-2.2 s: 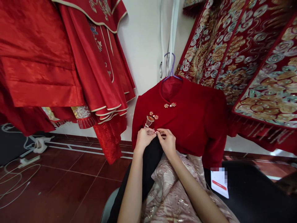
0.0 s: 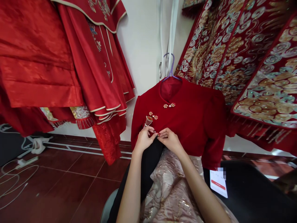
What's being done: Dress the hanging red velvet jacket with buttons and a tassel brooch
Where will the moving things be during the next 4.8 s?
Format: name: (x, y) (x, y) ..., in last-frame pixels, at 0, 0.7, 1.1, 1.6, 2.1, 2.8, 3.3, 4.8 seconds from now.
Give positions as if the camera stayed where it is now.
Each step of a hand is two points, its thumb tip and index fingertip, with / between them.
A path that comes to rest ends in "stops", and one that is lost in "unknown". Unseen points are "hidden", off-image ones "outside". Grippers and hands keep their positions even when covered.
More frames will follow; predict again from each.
red velvet jacket: (179, 119) (181, 119) (181, 118) (184, 119) (185, 120) (185, 119) (184, 118) (141, 130)
pink brocade sleeveless dress: (173, 187) (173, 187) (173, 187) (173, 187) (173, 187) (173, 187) (173, 187) (181, 159)
left hand: (156, 133)/(155, 130) (153, 116)/(155, 114) (155, 115)/(159, 115) (171, 109)/(171, 107) (172, 104)/(172, 105) (172, 104)/(171, 103) (166, 100)/(165, 99) (145, 96)/(143, 98)
right hand: (159, 138)/(160, 134) (168, 138)/(167, 135) (168, 140)/(167, 137) (194, 138)/(187, 133) (199, 139)/(188, 134) (193, 135)/(186, 130) (167, 93)/(166, 90) (211, 92)/(208, 89)

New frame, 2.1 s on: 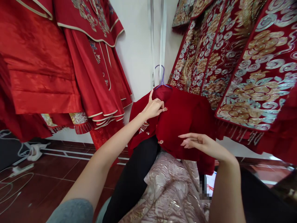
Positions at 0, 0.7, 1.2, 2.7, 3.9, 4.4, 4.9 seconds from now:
red velvet jacket: (174, 124) (174, 124) (172, 122) (135, 133) stops
pink brocade sleeveless dress: (172, 189) (172, 189) (172, 189) (172, 162) (173, 165) (173, 168) (172, 168)
left hand: (164, 110)/(164, 111) (164, 109)/(163, 109) (159, 106)/(158, 105) (140, 103)/(138, 104) (149, 105)/(150, 109) unknown
right hand: (186, 142)/(178, 138) (182, 138)/(176, 134) (158, 100)/(158, 97) (200, 99)/(197, 96) (199, 115)/(201, 111) (200, 105)/(200, 94) (172, 105)/(178, 104)

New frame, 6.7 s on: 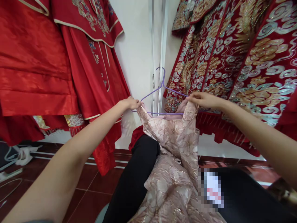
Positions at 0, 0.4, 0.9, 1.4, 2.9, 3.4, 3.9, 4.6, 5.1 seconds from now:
red velvet jacket: (136, 136) (136, 136) (136, 136) (136, 136) (135, 137) (134, 134) (135, 128) (169, 107) (166, 108)
left hand: (141, 100)/(138, 101) (139, 102)/(140, 106) (141, 104)/(139, 107) (143, 103)/(142, 106) (143, 130)/(140, 130) (144, 123)/(144, 121) (135, 114)/(134, 114) (134, 96)/(133, 93) (144, 109)/(142, 109)
right hand: (185, 99)/(188, 102) (189, 97)/(190, 99) (197, 97)/(196, 100) (184, 98)/(184, 100) unknown

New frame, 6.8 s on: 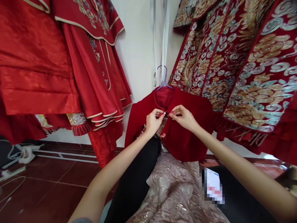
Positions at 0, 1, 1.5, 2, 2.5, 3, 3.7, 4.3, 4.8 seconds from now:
red velvet jacket: (173, 125) (173, 125) (173, 125) (175, 124) (175, 118) (173, 124) stops
right hand: (170, 115)/(173, 112) (170, 112)/(167, 109) (168, 112)/(169, 105) (160, 132)/(171, 115) (180, 129)/(185, 123) (160, 136)/(162, 129) (155, 125)/(152, 123) (154, 124)/(151, 123) (168, 137)/(166, 136)

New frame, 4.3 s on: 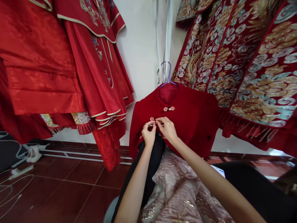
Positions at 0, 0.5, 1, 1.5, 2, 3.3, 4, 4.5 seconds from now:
left hand: (154, 124)/(154, 122) (147, 132)/(148, 130) (152, 135)/(150, 131) (157, 132)/(155, 130) (155, 132)/(154, 129) (153, 132)/(153, 129) (153, 132)/(152, 129) (151, 132)/(153, 130)
right hand: (158, 122)/(155, 121) (173, 134)/(171, 133) (165, 142)/(166, 137) (168, 137)/(170, 138) (159, 132)/(162, 131) (156, 129)/(158, 130) (157, 131)/(161, 131) (173, 128)/(175, 128)

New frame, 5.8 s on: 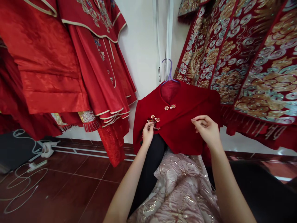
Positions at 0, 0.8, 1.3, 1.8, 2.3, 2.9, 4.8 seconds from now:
red velvet jacket: (179, 119) (179, 119) (180, 119) (181, 119) (181, 119) (180, 119) (144, 129)
pink brocade sleeveless dress: (179, 188) (179, 188) (179, 188) (179, 188) (179, 188) (179, 188) (181, 162)
left hand: (153, 125)/(153, 123) (156, 120)/(157, 119) (172, 110)/(172, 108) (171, 109)/(171, 107) (172, 109)/(172, 107) (172, 106)/(172, 105) unknown
right hand: (191, 120)/(194, 120) (193, 120)/(196, 120) (196, 120)/(198, 121) (196, 120)/(198, 121) (195, 121)/(197, 121) (176, 105)/(176, 100) (205, 95)/(207, 86)

